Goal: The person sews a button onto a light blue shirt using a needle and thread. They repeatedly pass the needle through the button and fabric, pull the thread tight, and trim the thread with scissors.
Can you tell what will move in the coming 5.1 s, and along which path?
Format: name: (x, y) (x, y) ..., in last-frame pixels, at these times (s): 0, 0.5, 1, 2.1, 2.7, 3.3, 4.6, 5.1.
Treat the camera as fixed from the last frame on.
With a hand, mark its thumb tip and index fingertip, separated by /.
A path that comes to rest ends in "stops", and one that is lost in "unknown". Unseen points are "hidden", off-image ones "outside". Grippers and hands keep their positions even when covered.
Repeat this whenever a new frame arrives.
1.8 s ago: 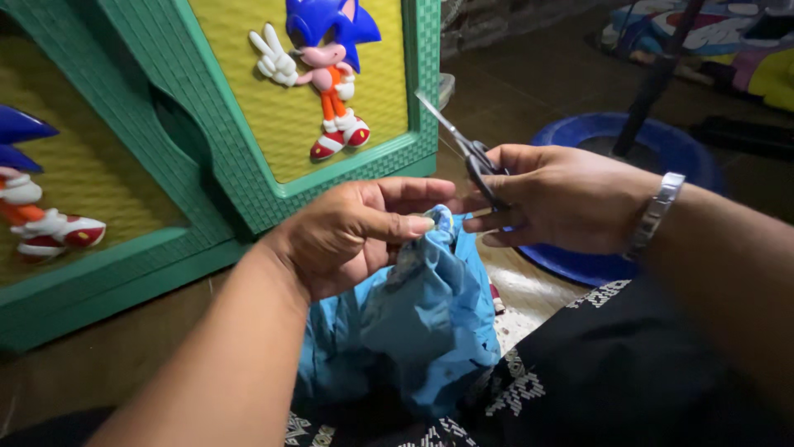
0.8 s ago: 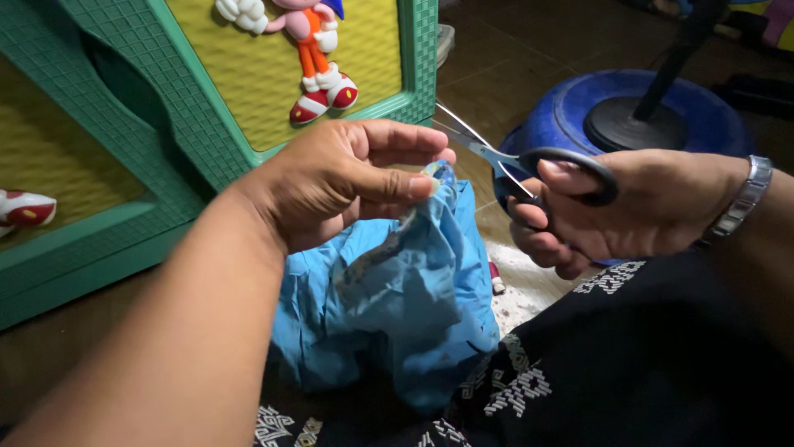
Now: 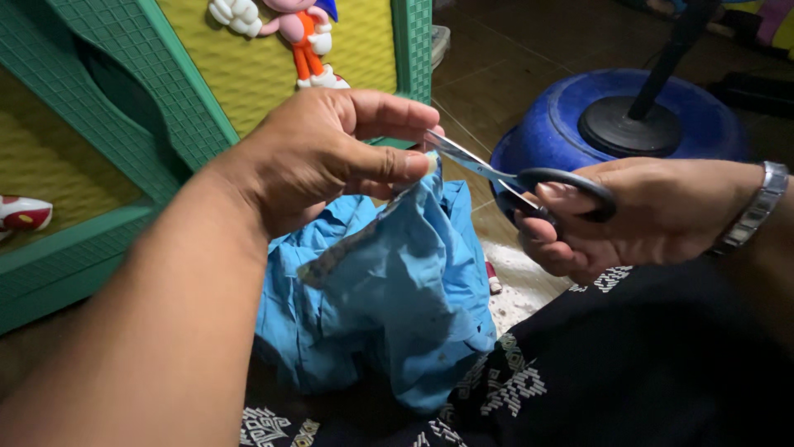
black-handled scissors: (519, 183) (516, 171) (511, 162) (515, 165) (513, 160) (512, 163) (508, 140) (465, 148)
left hand: (423, 166)/(436, 121) (418, 148)/(434, 101) (414, 139)/(435, 92) (416, 176)/(449, 116) (418, 182)/(454, 121) (414, 176)/(446, 117) (415, 163)/(440, 105) (404, 167)/(422, 120)
right hand: (551, 189)/(556, 238) (548, 170)/(551, 223) (544, 158)/(555, 216) (552, 159)/(560, 216) (554, 161)/(556, 209) (546, 161)/(553, 213) (545, 145)/(542, 197) (470, 160)/(468, 196)

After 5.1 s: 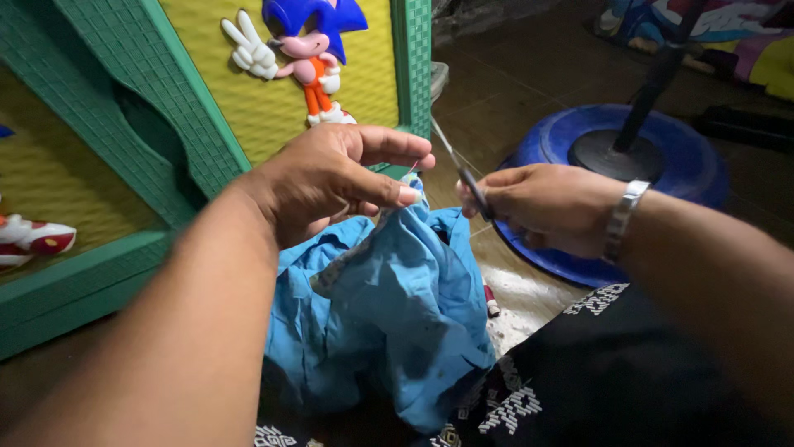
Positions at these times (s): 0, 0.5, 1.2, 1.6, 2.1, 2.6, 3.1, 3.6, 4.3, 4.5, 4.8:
light blue shirt: (387, 308) (399, 307) (404, 305) (405, 303) (408, 295) (412, 290) (401, 291) (402, 305) (396, 320) stops
left hand: (409, 195)/(425, 152) (422, 196)/(441, 153) (442, 186)/(457, 144) (439, 190)/(453, 158) (464, 205)/(460, 180) (462, 207)/(455, 171) (464, 205)/(453, 168) (428, 180)/(423, 145) (412, 185)/(418, 160) (404, 180)/(412, 158) (396, 186)/(404, 159)
right hand: (470, 188)/(468, 221) (462, 254)/(462, 267) (467, 187)/(466, 196) (466, 179)/(464, 190) (488, 190)/(489, 196) (492, 179)/(493, 184) (490, 184)/(474, 167) (452, 167)/(442, 173) (439, 180)/(431, 191) (436, 171)/(427, 184) (431, 178)/(427, 194)

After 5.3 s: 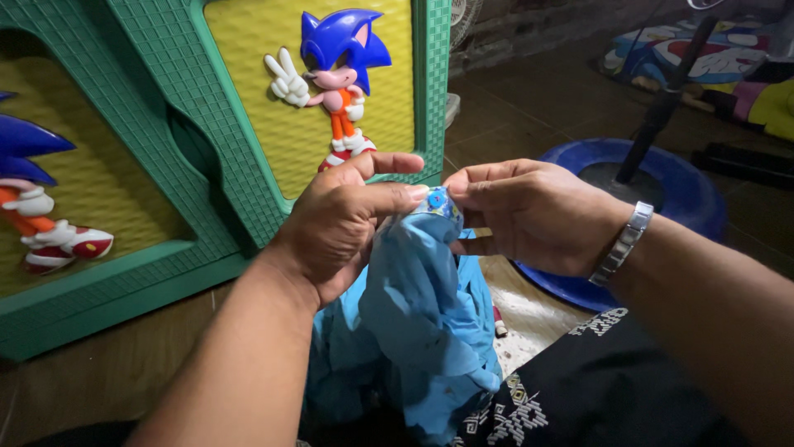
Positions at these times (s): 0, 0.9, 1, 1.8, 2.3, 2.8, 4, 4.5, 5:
light blue shirt: (412, 317) (411, 320) (411, 321) (409, 320) (403, 325) (428, 328) (435, 320) (416, 324) (411, 318)
left hand: (412, 195)/(416, 164) (405, 199)/(417, 158) (404, 199)/(416, 160) (402, 199)/(412, 157) (412, 206)/(416, 196) (419, 202)/(402, 196) (408, 199)/(394, 201) (396, 200)/(404, 186) (407, 181)/(432, 203)
right hand: (458, 182)/(442, 198) (483, 173)/(441, 199) (482, 172)/(444, 200) (474, 176)/(447, 195) (444, 224)/(460, 213) (459, 208)/(495, 206) (445, 206)/(492, 213) (430, 210)/(436, 189) (456, 178)/(439, 193)

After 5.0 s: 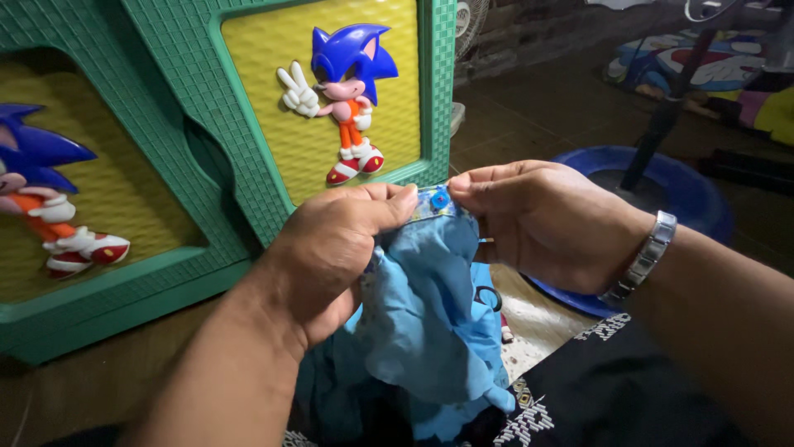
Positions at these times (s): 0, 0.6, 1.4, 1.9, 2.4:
light blue shirt: (419, 320) (422, 326) (411, 324) (406, 330) (404, 328)
left hand: (417, 187)/(441, 209) (419, 190)/(443, 204) (399, 191)/(411, 217) (395, 198)/(402, 220) (390, 192)/(401, 219)
right hand: (464, 185)/(447, 199) (437, 200)/(447, 200) (450, 191)/(440, 207) (440, 206)/(435, 213) (430, 207)/(419, 214)

